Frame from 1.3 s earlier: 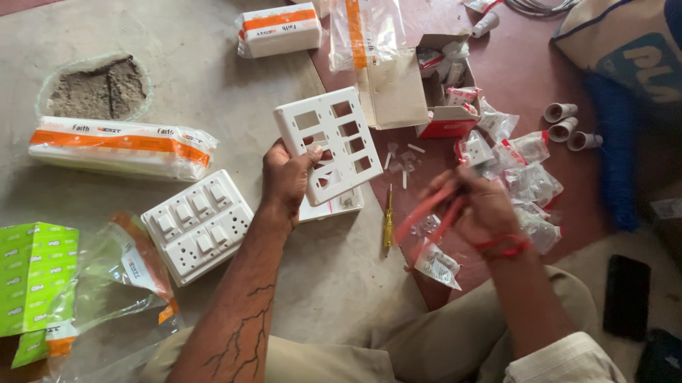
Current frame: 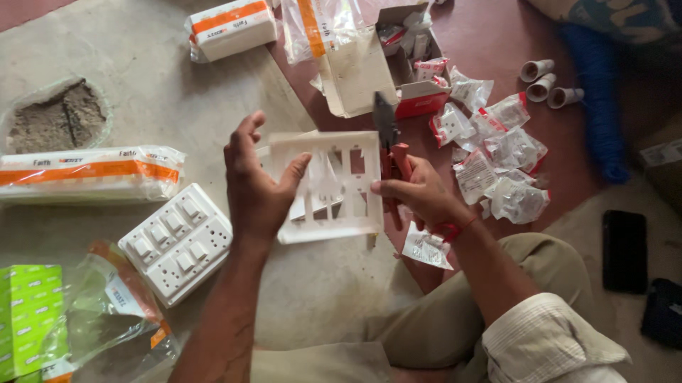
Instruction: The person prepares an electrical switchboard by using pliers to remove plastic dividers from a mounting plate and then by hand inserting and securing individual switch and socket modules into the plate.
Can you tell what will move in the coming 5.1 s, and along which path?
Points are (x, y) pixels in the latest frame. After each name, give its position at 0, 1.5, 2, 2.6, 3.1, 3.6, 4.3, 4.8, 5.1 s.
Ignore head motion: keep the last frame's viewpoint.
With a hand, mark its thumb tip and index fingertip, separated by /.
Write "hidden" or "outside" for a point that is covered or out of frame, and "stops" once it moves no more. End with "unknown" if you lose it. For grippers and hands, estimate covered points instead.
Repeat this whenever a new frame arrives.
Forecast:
white switchboard mounting plate: (325, 186) (349, 145) (320, 144) (277, 134) (280, 135) (284, 137) stops
red-handled pliers: (395, 157) (430, 157) (399, 159) (325, 210) (323, 214) stops
left hand: (311, 160)/(264, 114) (336, 184)/(361, 160) (292, 145)/(310, 134) (267, 133)/(273, 128) (275, 134)/(279, 125) (278, 136)/(283, 129) (282, 140)/(287, 133) stops
right hand: (375, 186)/(382, 181) (411, 156)/(404, 154) (377, 178)/(370, 167) (334, 236)/(331, 239) (330, 239)/(330, 241) (334, 241)/(332, 247) (331, 247)/(320, 238) (335, 246)/(323, 236) (332, 242)/(324, 233)

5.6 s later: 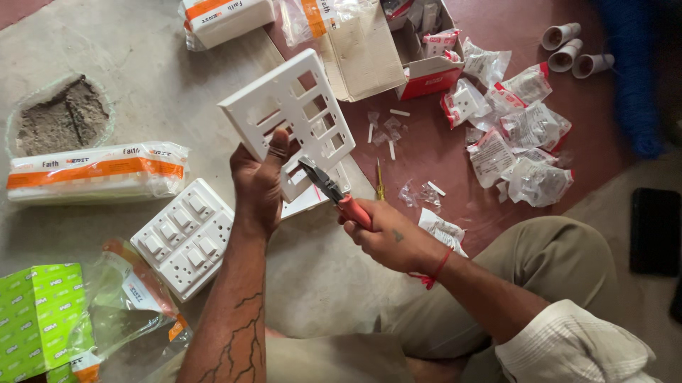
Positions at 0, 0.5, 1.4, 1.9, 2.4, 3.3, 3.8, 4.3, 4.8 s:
white switchboard mounting plate: (290, 122) (290, 124) (289, 122) (289, 124) (261, 117) (274, 99) (290, 110) (325, 135) (300, 199)
red-handled pliers: (342, 200) (338, 207) (336, 207) (340, 205) (386, 169) (330, 200) (340, 189) (351, 182) (355, 194)
left hand: (285, 134)/(291, 123) (285, 133)/(290, 118) (279, 140)/(283, 119) (281, 140)/(288, 121) (245, 129)/(246, 115) (264, 137)/(257, 112) (281, 148)/(274, 121) (322, 187)/(312, 181) (241, 130)/(293, 127)
right hand: (344, 227)/(342, 227) (344, 237)/(336, 227) (348, 223)/(334, 230) (346, 219)/(333, 225) (379, 179)/(366, 178) (346, 221)/(317, 211) (355, 197)/(321, 197) (358, 193)/(329, 195) (365, 214)/(375, 224)

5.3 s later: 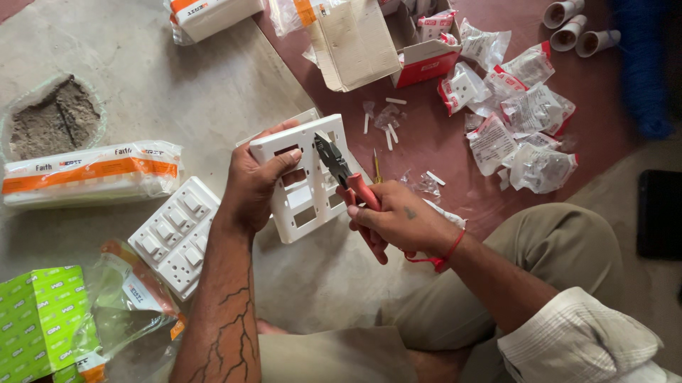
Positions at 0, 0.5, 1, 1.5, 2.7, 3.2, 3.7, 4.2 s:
red-handled pliers: (350, 186) (349, 185) (352, 181) (357, 178) (351, 188) (375, 190) (355, 194) (358, 181)
left hand: (297, 154)/(298, 126) (299, 157)/(300, 124) (298, 156)/(300, 124) (295, 156)/(298, 125) (298, 158)/(300, 128) (298, 173)/(308, 139) (296, 161)/(301, 130) (298, 158)/(301, 119)
right hand: (349, 211)/(358, 225) (346, 208)/(344, 211) (349, 205)/(354, 215) (350, 198)/(353, 209) (344, 209)/(353, 224) (376, 207)/(372, 226) (356, 207)/(349, 220) (360, 190)/(344, 206)

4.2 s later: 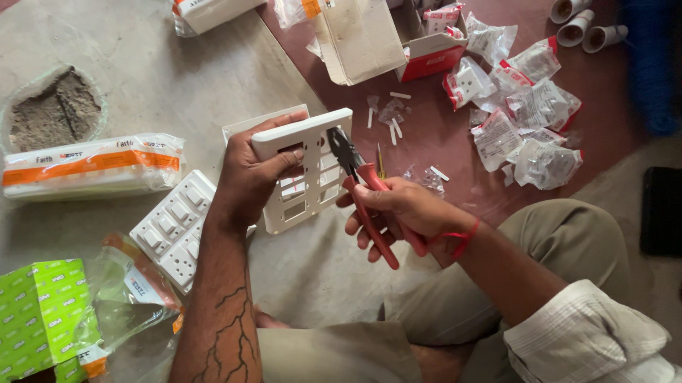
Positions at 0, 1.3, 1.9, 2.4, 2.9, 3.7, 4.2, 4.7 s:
white switchboard mounting plate: (302, 168) (277, 158) (275, 156) (272, 157) (276, 146) (280, 138) stops
red-handled pliers: (360, 179) (374, 178) (355, 200) (349, 203) stops
left hand: (300, 155)/(303, 116) (258, 135)/(250, 108) (259, 131)/(254, 110) (254, 134)/(251, 117) (282, 156)/(278, 136) (285, 154)/(284, 130) (282, 152)/(280, 123) (281, 155)/(282, 131)
right hand: (362, 187)/(345, 204) (368, 188)/(366, 196) (356, 224)/(363, 227) (351, 228)/(352, 228) (345, 224)/(345, 224) (345, 214)/(342, 211) (339, 216)/(346, 220) (345, 213)/(344, 216)

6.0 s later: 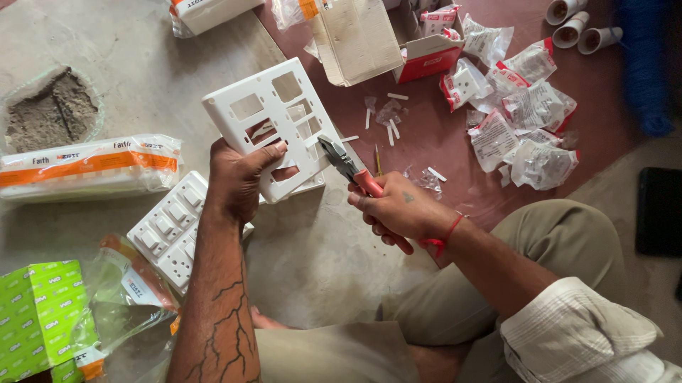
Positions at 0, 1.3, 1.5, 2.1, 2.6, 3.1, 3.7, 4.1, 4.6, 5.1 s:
white switchboard mounting plate: (276, 129) (286, 136) (285, 137) (282, 135) (285, 135) (291, 133) stops
red-handled pliers: (359, 181) (348, 198) (346, 198) (349, 197) (355, 196) (360, 190) (355, 189) stops
left hand: (281, 147)/(280, 123) (289, 155)/(288, 123) (288, 156)/(288, 125) (287, 154)/(286, 127) (289, 157)/(285, 119) (289, 160)/(289, 119) (289, 156)/(284, 115) (293, 156)/(289, 116) stops
right hand: (349, 198)/(355, 206) (343, 215)/(342, 216) (342, 215)/(340, 216) (341, 214)/(349, 225) (346, 210)/(348, 220) (352, 204)/(370, 219) (344, 203)/(362, 219) (350, 206)/(356, 217) (349, 208)/(368, 206) (347, 208)/(354, 221)

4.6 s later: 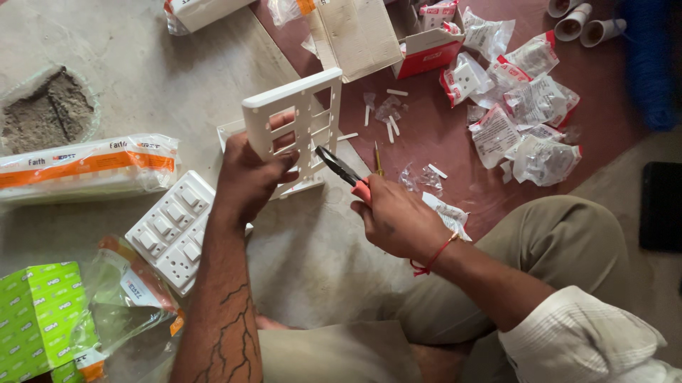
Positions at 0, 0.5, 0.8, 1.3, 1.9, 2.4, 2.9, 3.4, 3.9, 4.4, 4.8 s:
white switchboard mounting plate: (294, 131) (291, 129) (292, 128) (269, 108) (276, 102) (303, 107) (309, 182) (322, 161) (330, 163) (337, 165) (341, 168)
red-handled pliers: (359, 187) (356, 191) (355, 191) (371, 177) (349, 184) (363, 167) (368, 174) (359, 188) (354, 184) (356, 185) (361, 187)
left hand: (296, 156)/(294, 113) (296, 153)/(289, 112) (296, 154)/(291, 112) (281, 140)/(266, 98) (286, 145)/(268, 104) (310, 169)/(298, 108) (269, 140)/(305, 151) (307, 157)/(315, 133) (316, 172)/(309, 110) (327, 176)/(318, 106) (334, 181)/(319, 113)
right hand: (352, 206)/(371, 203) (350, 206)/(357, 218) (347, 208)/(359, 221) (363, 174)/(353, 192) (354, 186)/(329, 192) (362, 168)/(339, 175) (367, 196)/(375, 193) (354, 204)/(352, 208) (353, 195)/(337, 197) (353, 196)/(333, 195) (345, 194)/(341, 212)

